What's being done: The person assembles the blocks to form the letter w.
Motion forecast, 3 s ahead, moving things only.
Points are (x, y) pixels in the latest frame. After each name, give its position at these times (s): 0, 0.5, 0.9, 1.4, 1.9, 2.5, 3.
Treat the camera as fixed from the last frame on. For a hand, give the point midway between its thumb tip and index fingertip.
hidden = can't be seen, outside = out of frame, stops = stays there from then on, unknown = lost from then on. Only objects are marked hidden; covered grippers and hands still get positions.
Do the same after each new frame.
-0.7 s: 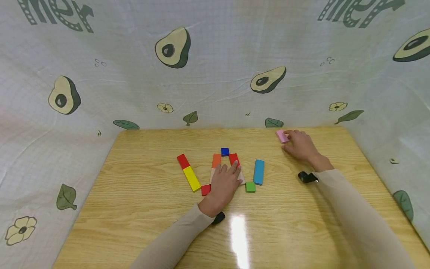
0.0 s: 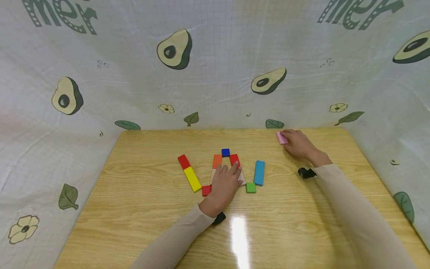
pink rectangular block: (282, 137) (280, 140) (274, 145) (267, 151) (263, 153) stops
right hand: (287, 138) (283, 141) (277, 146) (270, 151) (265, 153) stops

